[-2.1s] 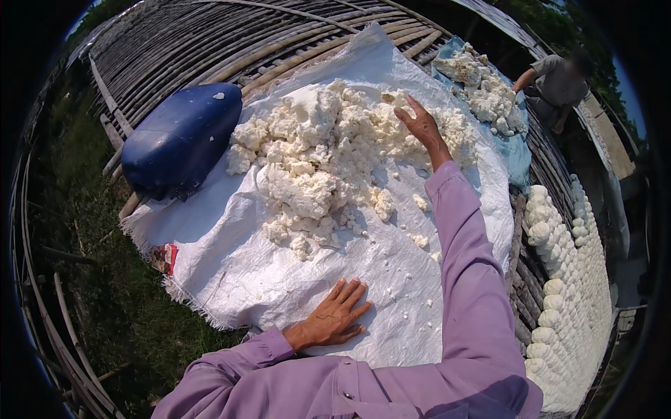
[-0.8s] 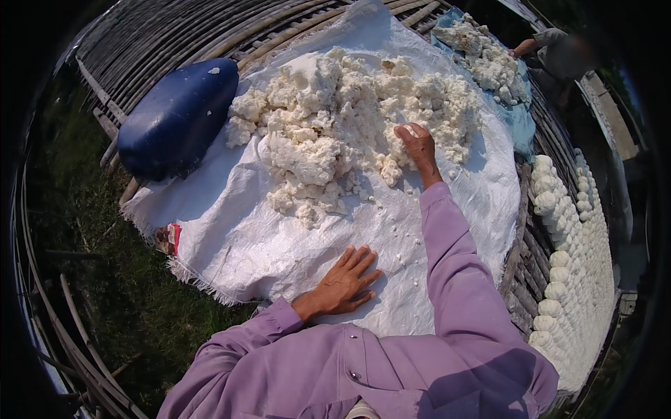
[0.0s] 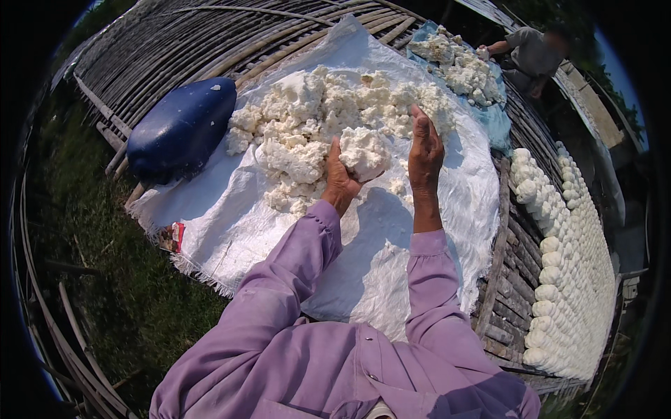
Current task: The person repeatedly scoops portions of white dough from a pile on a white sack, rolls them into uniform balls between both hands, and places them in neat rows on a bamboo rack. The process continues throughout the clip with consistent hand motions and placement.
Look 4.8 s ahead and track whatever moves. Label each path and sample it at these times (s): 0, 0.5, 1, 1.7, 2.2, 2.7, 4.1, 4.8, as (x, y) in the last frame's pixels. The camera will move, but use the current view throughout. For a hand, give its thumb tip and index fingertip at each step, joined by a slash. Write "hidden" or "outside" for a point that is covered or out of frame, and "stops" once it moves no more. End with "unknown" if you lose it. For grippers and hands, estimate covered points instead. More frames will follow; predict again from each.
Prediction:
white dough ball: (363, 152) (354, 177) (357, 190) (388, 190) (430, 196) (479, 222) (500, 215) (510, 214)
left hand: (335, 134)/(359, 135) (327, 159)/(350, 161) (328, 162)/(355, 166) (365, 160)/(396, 169) (418, 170)/(436, 178) (470, 196)/(481, 202) (499, 190)/(503, 203) (507, 191)/(509, 205)
right hand: (411, 124)/(409, 112) (375, 149)/(372, 145) (399, 125)/(390, 124) (403, 164)/(406, 154) (450, 189)/(451, 184) (511, 224)/(509, 213) (537, 224)/(532, 213) (530, 208)/(518, 202)

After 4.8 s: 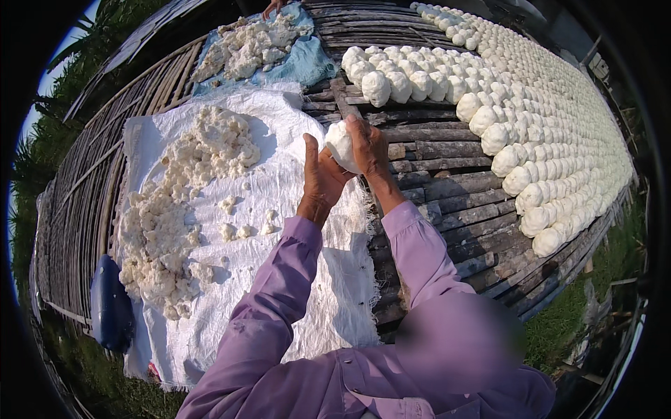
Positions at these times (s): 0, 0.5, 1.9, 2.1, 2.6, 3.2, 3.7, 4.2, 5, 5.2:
white dough ball: (344, 146) (390, 144) (453, 106) stops
white dough ball: hidden hidden hidden hidden (170, 279) (176, 264) (153, 266) (178, 268) (168, 259) (189, 257)
left hand: (303, 136)/(343, 134) (334, 130)/(361, 135) (247, 311)/(231, 291) (192, 317)/(179, 304) (162, 289)/(172, 279) (144, 295)/(160, 276) (135, 266)/(158, 235) (171, 257)/(186, 237) (156, 254)/(175, 233) (165, 250)/(185, 230)
right hand: (353, 118)/(347, 121) (397, 145)/(402, 119) (178, 255)/(179, 238) (166, 290)/(158, 257) (178, 287)/(176, 265) (170, 263)/(180, 251) (135, 253)/(141, 240) (160, 260)/(171, 246) (157, 253)/(159, 239) (152, 254)/(152, 233)

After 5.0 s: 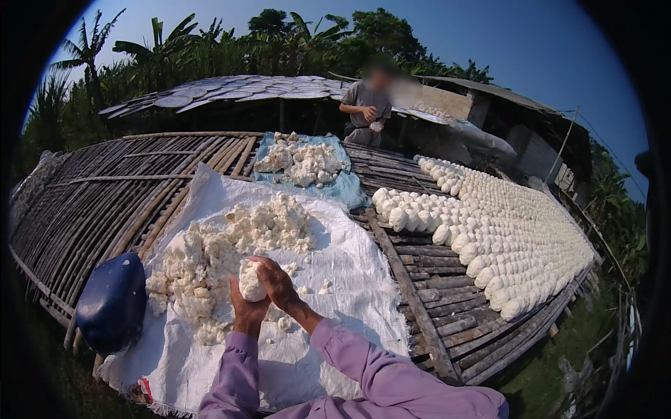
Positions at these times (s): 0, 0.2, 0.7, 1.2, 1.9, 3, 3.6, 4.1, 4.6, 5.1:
white dough ball: (251, 280) (259, 290) (274, 292) (309, 287) (363, 269) (392, 251) (435, 239) (430, 234) stops
left hand: (226, 276)/(250, 268) (235, 277)/(257, 271) (249, 278)/(272, 273) (285, 274)/(306, 267) (330, 264)/(358, 260) (380, 239)/(393, 246) (375, 249)/(374, 253) (321, 298)/(309, 293) (291, 355)/(283, 339) (288, 366)/(281, 351)
right hand: (254, 267)/(250, 262) (261, 263)/(260, 250) (283, 269)/(283, 254) (331, 257)/(326, 246) (376, 246)/(359, 252) (398, 248)/(399, 238) (434, 237)/(441, 235) (393, 244)/(393, 240) (248, 286)/(246, 276) (214, 294)/(218, 277)

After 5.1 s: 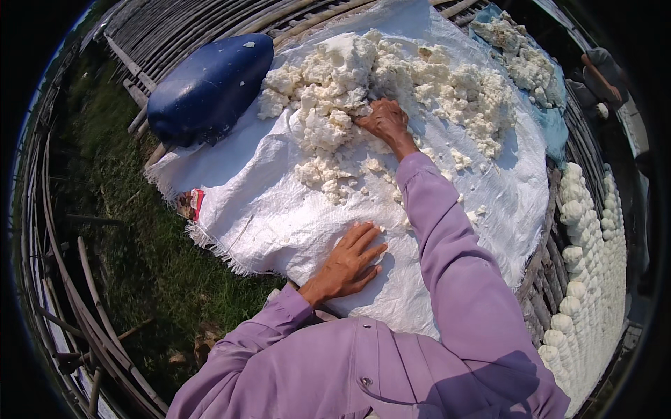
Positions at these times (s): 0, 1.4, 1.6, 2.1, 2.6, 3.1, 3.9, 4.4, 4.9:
white dough ball: hidden (397, 118) (423, 122) (406, 181) (412, 171) (446, 184) (481, 207) (511, 223) (526, 233)
left hand: (377, 268)/(385, 247) (369, 97)/(399, 102) (365, 105)/(406, 109) (390, 152)/(415, 157) (382, 131)/(426, 146) (438, 155)/(463, 158) (483, 192)/(494, 187) (511, 200)/(516, 205) (522, 207)/(535, 215)
right hand: (354, 124)/(370, 107) (457, 78)/(453, 70) (440, 100)/(423, 99) (405, 136)/(412, 150) (423, 156)/(423, 148) (483, 175)/(481, 159) (504, 230)/(504, 211) (551, 247)/(548, 227) (566, 249)/(555, 222)

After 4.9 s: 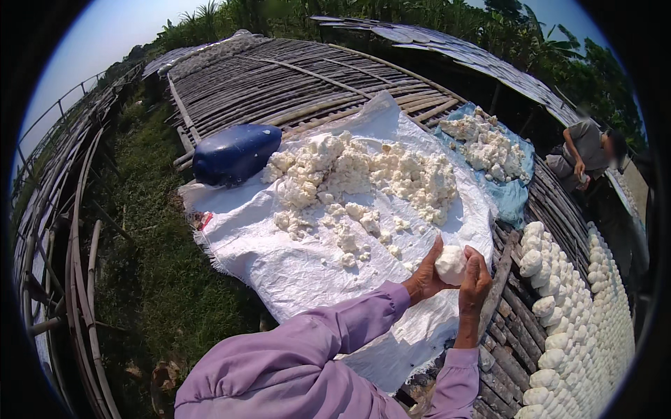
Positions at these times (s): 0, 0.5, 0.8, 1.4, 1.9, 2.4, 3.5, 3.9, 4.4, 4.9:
white dough ball: (452, 265) (437, 244) (461, 250) (487, 258) (531, 299) stops
white dough ball: hidden hidden hidden hidden hidden hidden (302, 213) (296, 222) (311, 206) (311, 188)
left hand: (436, 238)/(461, 250) (421, 222)/(447, 230) (439, 223)/(461, 233) (461, 231)/(472, 245) (469, 255)/(472, 263) (395, 251)/(398, 244) (305, 287)/(307, 266) (304, 286)/(307, 267) (287, 232)/(297, 226) (304, 175)/(327, 176)
right hand: (484, 259)/(475, 245) (461, 235)/(455, 226) (481, 232)/(466, 230) (503, 261)/(502, 244) (535, 298)/(542, 299) (517, 286)/(526, 285) (291, 217)/(302, 201) (283, 223)/(298, 209) (299, 193)/(305, 194) (312, 158)/(321, 150)

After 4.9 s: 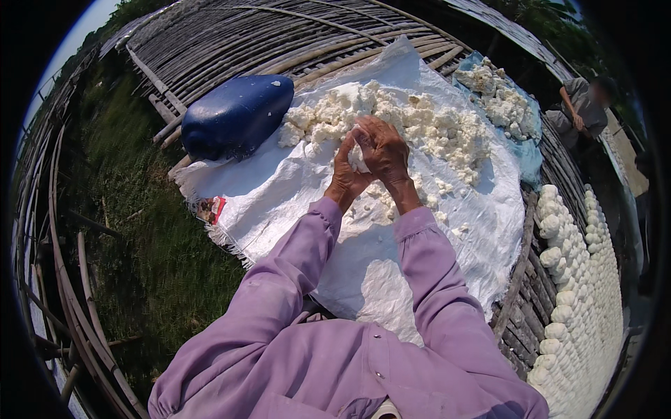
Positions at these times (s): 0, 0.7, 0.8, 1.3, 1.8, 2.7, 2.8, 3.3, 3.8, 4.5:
white dough ball: (360, 155) (369, 163) (382, 167) (437, 197) (504, 242) (537, 281) (539, 283) (545, 272) (549, 259) (555, 261)
left hand: (344, 138)/(367, 136) (351, 143)/(379, 146) (357, 141)/(388, 147) (406, 158)/(427, 165) (466, 186)/(485, 196) (513, 233)/(517, 246) (518, 235)/(521, 249) (520, 229)/(523, 243) (525, 220)/(529, 234) (536, 240)/(527, 237)
right hand: (372, 122)/(375, 110) (392, 141)/(395, 134) (397, 140)/(397, 134) (464, 163)/(461, 152) (530, 212)/(525, 196) (549, 259)/(536, 246) (554, 259)/(544, 246) (555, 257)/(550, 243) (560, 249)/(551, 237) (546, 258)/(551, 259)

